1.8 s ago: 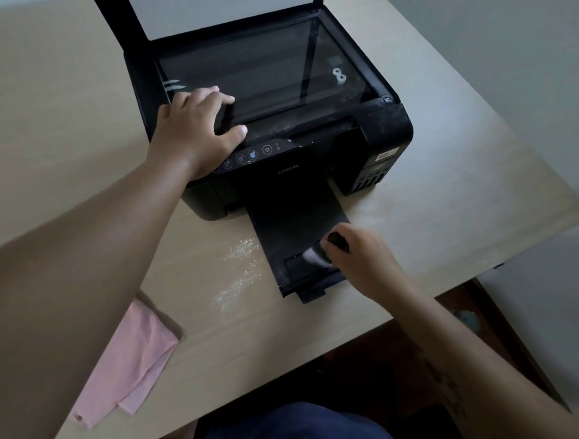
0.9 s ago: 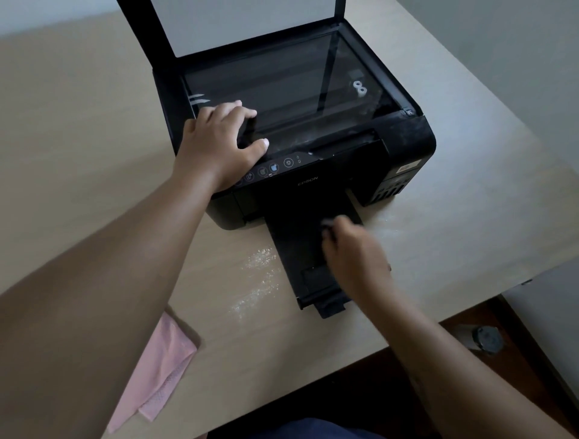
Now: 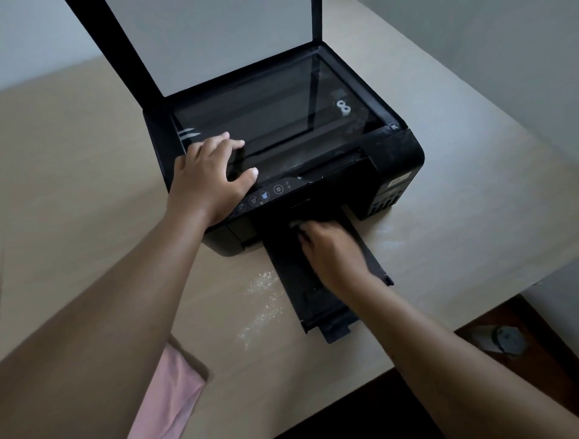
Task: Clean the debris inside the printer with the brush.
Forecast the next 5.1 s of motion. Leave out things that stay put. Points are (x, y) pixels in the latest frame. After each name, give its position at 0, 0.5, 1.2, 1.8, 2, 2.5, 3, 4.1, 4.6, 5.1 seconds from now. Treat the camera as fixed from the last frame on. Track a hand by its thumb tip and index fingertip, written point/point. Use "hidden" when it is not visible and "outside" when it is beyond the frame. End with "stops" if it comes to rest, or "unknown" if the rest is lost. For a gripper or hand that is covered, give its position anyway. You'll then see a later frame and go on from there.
small black brush with white bristles: (300, 230) (304, 232) (278, 272) (292, 315) (391, 256) (376, 259) (367, 263) (366, 259) (320, 283) (399, 293)
right hand: (303, 237)/(301, 228) (308, 246)/(301, 233) (290, 289)/(273, 273) (295, 312)/(298, 313) (393, 248)/(390, 256) (375, 248)/(379, 262) (364, 256)/(368, 261) (368, 252)/(368, 252) (318, 275)/(318, 277) (404, 287)/(403, 292)

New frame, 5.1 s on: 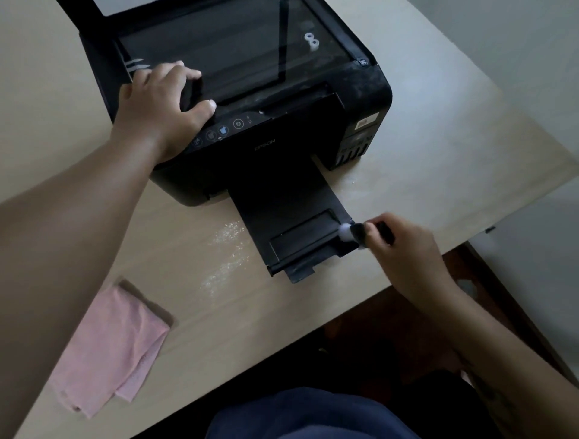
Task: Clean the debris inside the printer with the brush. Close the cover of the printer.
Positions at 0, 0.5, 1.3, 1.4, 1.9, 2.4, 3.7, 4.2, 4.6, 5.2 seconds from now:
small black brush with white bristles: (361, 233) (286, 264) (341, 218) (366, 218) (344, 215) (335, 219) (301, 166) (304, 171) (312, 179) (258, 205)
left hand: (211, 100)/(197, 72) (212, 103)/(197, 74) (212, 103)/(197, 75) (211, 102)/(197, 75) (211, 103)/(198, 74) (210, 102)/(197, 74) (213, 104)/(199, 73) (214, 105)/(197, 75) (214, 103)/(196, 72) (178, 201)/(150, 165)
right hand: (365, 226)/(365, 232) (283, 242)/(299, 254) (339, 208)/(352, 220) (365, 201)/(376, 217) (343, 203)/(349, 216) (332, 215)/(342, 229) (306, 182)/(298, 161) (306, 187)/(305, 171) (317, 189)/(315, 178) (264, 212)/(254, 196)

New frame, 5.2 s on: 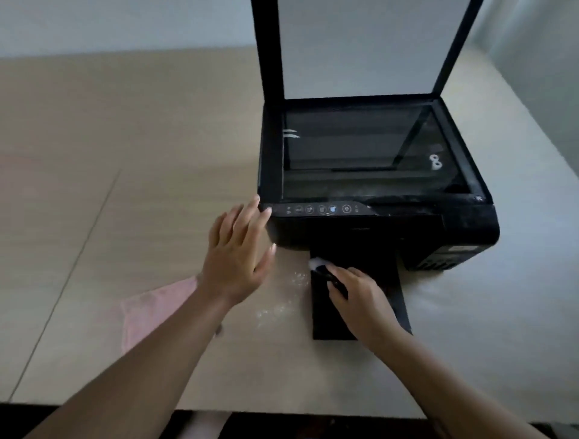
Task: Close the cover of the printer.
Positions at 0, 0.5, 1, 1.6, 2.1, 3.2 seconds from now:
small black brush with white bristles: (326, 272) (238, 264) (229, 259) stops
printer scanner cover: (362, 47) (362, 47) (362, 47) (362, 47) (346, 42) (344, 161)
left hand: (269, 246)/(262, 212) (199, 318)/(183, 299) (253, 321)/(230, 278) (346, 178)/(335, 128) outside (342, 179)/(320, 148)
right hand: (329, 282)/(326, 263) (239, 285)/(234, 261) (286, 296)/(289, 275) (428, 110)/(418, 108) outside (392, 176)/(397, 146)

